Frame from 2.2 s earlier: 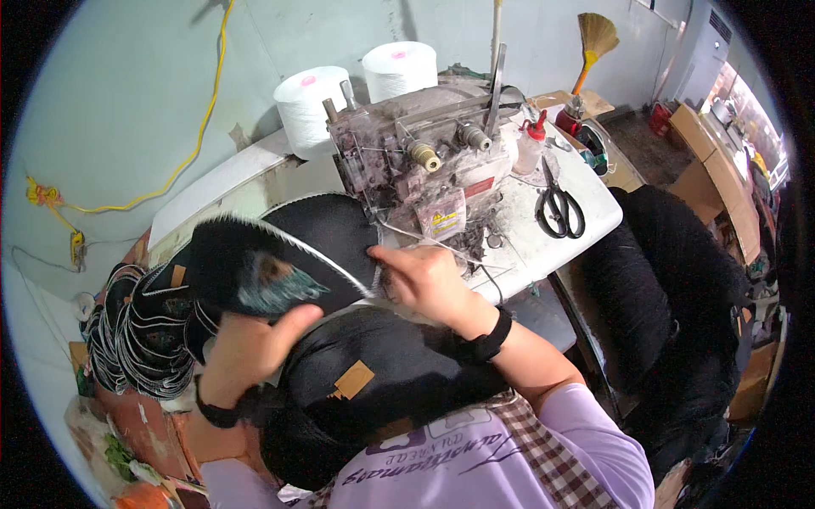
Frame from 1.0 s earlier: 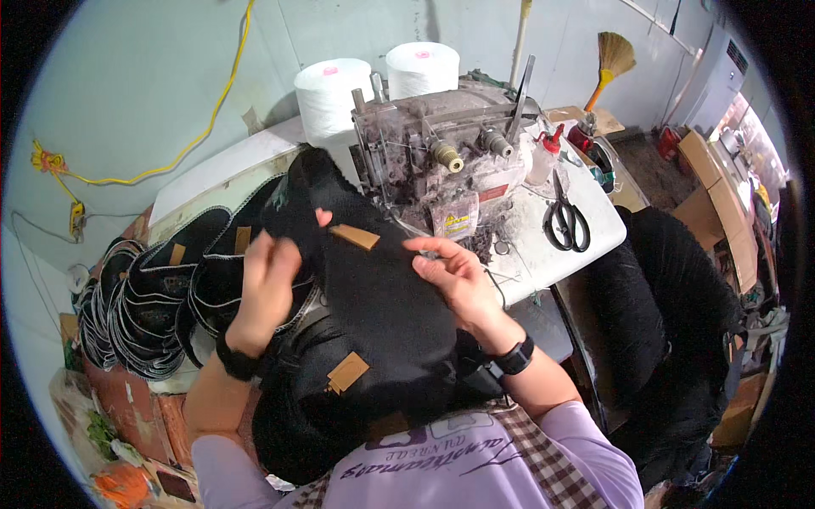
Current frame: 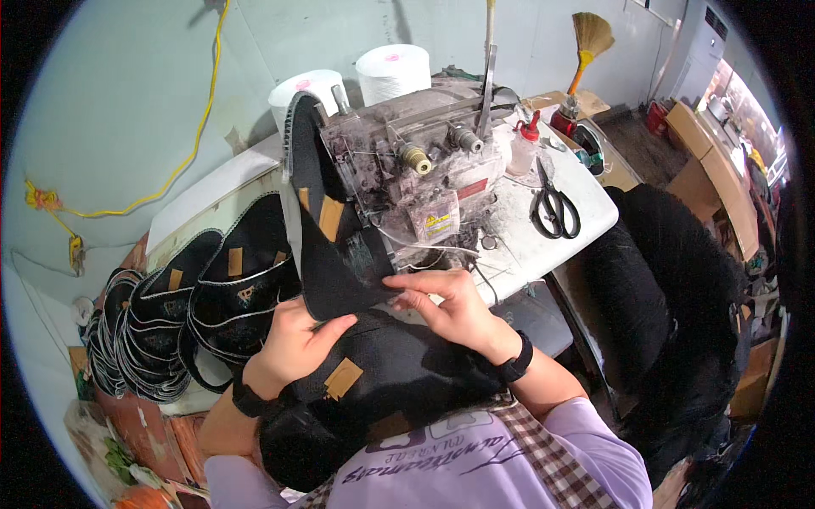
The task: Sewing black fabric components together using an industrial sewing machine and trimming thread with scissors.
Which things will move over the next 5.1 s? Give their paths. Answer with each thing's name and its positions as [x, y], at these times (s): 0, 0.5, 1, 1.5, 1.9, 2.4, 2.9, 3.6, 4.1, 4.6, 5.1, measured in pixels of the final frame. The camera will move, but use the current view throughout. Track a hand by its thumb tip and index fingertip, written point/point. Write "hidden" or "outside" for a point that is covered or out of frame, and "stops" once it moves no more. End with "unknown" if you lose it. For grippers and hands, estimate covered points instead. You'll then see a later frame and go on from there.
black embroidered fabric shoe upper: [331, 235] [388, 212] [314, 223] [285, 273] [305, 255] [252, 225] [224, 262] stops
black embroidered fabric shoe upper: [369, 375] [369, 375] [369, 375] [369, 375] [369, 375] [368, 372] [346, 279] [305, 232] [309, 264] [344, 200] [331, 255]
left hand: [345, 320]/[354, 303] [280, 263]/[317, 264] [257, 203]/[268, 204] [322, 351]/[320, 327] [356, 315]/[359, 291] [264, 259]/[250, 273] [269, 260]/[281, 227] [231, 194]/[258, 190] [336, 351]/[338, 331] [327, 306]/[329, 296] [264, 226]/[289, 224]
right hand: [406, 293]/[387, 281] [393, 302]/[388, 278] [397, 286]/[379, 265] [397, 275]/[374, 250] [406, 270]/[395, 246] [400, 341]/[397, 331] [405, 270]/[398, 261] [381, 274]/[366, 259] [398, 285]/[377, 270] [391, 317]/[375, 298] [402, 295]/[386, 270]

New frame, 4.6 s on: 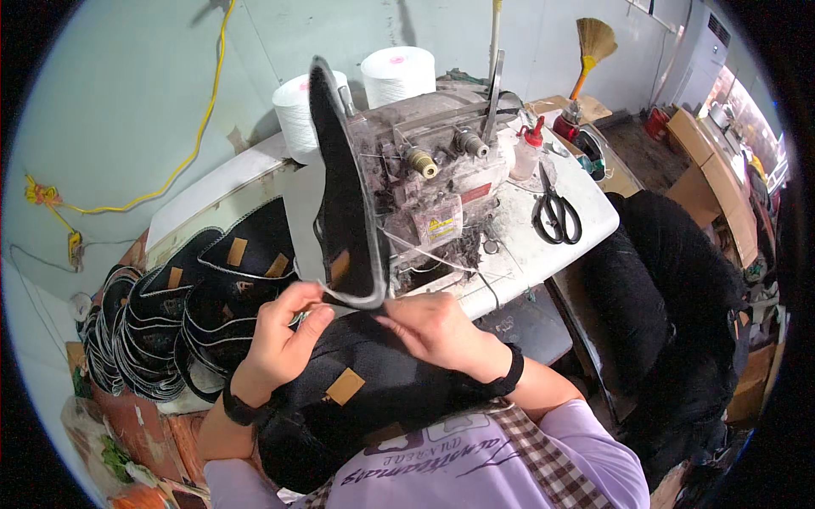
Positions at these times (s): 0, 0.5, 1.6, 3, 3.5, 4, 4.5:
black embroidered fabric shoe upper: [346, 204] [332, 258] [262, 180] [248, 303] [248, 303] [252, 278] [232, 292]
black embroidered fabric shoe upper: [369, 382] [369, 382] [369, 382] [369, 382] [369, 382] [401, 364] [358, 257]
pile of white-edged black fabric pieces: [172, 321] [172, 321] [172, 321] [145, 332] [132, 321] stops
left hand: [328, 309]/[330, 299] [265, 228]/[290, 227] [249, 232]/[246, 242] [212, 335]/[185, 281] [291, 369]/[285, 352] [285, 283]/[279, 242] [254, 288]/[280, 235]
right hand: [392, 321]/[375, 302] [403, 299]/[386, 274] [413, 281]/[399, 263] [371, 280]/[347, 263] [390, 363]/[375, 328] [431, 323]/[428, 314] [405, 283]/[389, 258]

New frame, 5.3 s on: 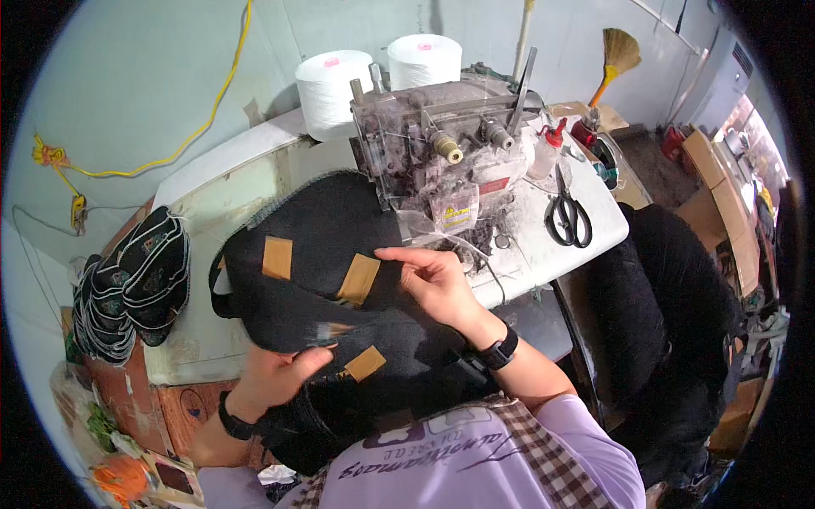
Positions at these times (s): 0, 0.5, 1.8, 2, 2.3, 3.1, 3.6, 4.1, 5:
black embroidered fabric shoe upper: [316, 265] [363, 195] [309, 236] [296, 173] [248, 234] [245, 239] stops
black embroidered fabric shoe upper: [388, 366] [388, 366] [388, 366] [380, 357] [389, 353] [309, 201] [341, 236] [404, 187] [301, 208]
left hand: [319, 344]/[319, 315] [326, 282]/[336, 275] [351, 271]/[342, 247] [319, 212]/[308, 196] [255, 247]/[246, 267] [224, 171]/[248, 176] [333, 321]/[348, 302] [324, 282]/[334, 259] [301, 260]/[290, 234]
right hand: [400, 271]/[381, 252] [401, 297]/[393, 281] [399, 309]/[401, 290] [396, 340]/[394, 322] [406, 331]/[404, 320] [377, 262]/[363, 250] [408, 278]/[384, 261] [391, 306]/[383, 291] [399, 265]/[381, 238]

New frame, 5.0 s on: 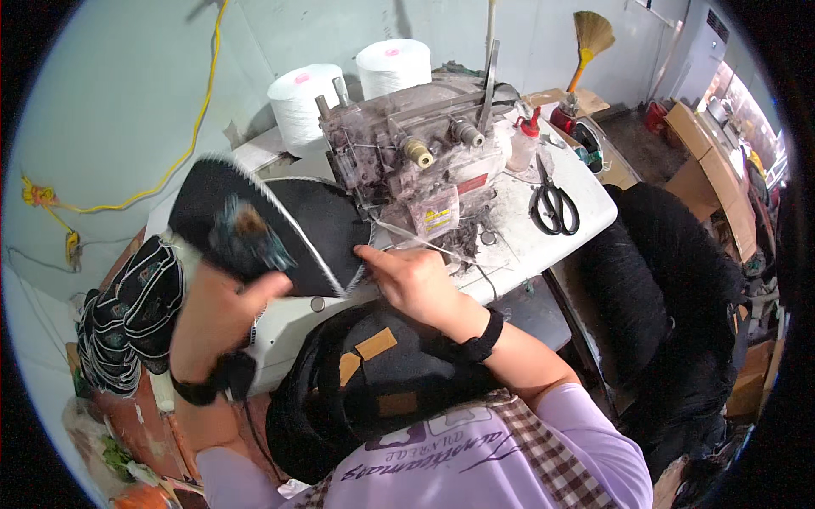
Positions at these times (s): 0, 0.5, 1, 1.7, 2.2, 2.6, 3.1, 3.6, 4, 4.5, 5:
black embroidered fabric shoe upper: [274, 232] [279, 195] [233, 259] [233, 259] [233, 259] [233, 259] [233, 259] hidden hidden hidden hidden
black embroidered fabric shoe upper: [395, 360] [394, 360] [345, 277] [305, 272] [325, 217] [398, 216] [298, 202] [290, 252] [241, 233] [237, 266] [237, 266]
black embroidered fabric shoe upper: hidden hidden [367, 371] [367, 371] [367, 371] [367, 371] [367, 371] [367, 371] [380, 366] [396, 333] [377, 368]
left hand: [286, 279]/[274, 255] [305, 225]/[299, 227] [292, 301]/[287, 265] [264, 326]/[270, 297] [319, 299]/[334, 275] [277, 253]/[314, 252] [250, 192]/[260, 183] [339, 281]/[331, 264] [257, 253]/[243, 269] [300, 342]/[301, 314] [346, 336]/[350, 325]
right hand: [386, 273]/[364, 248] [423, 321]/[420, 309] [424, 242]/[419, 229] [376, 274]/[359, 256] [393, 299]/[376, 278] [391, 301]/[383, 274] [388, 283]/[366, 258] [366, 328]/[362, 315] [393, 328]/[388, 317] [430, 267]/[428, 258] [404, 329]/[394, 311]

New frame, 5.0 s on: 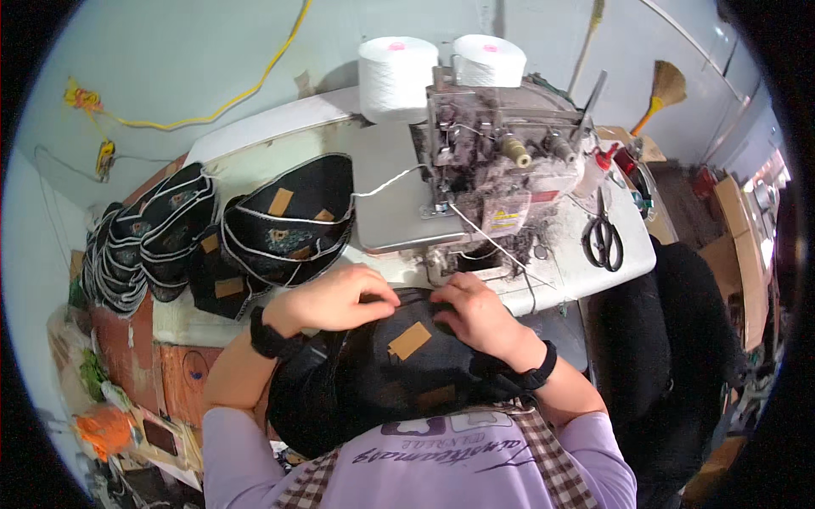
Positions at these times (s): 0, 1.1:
left hand: [386, 311]/[391, 301] [314, 131]/[342, 137]
right hand: [440, 318]/[437, 298] [318, 309]/[320, 276]

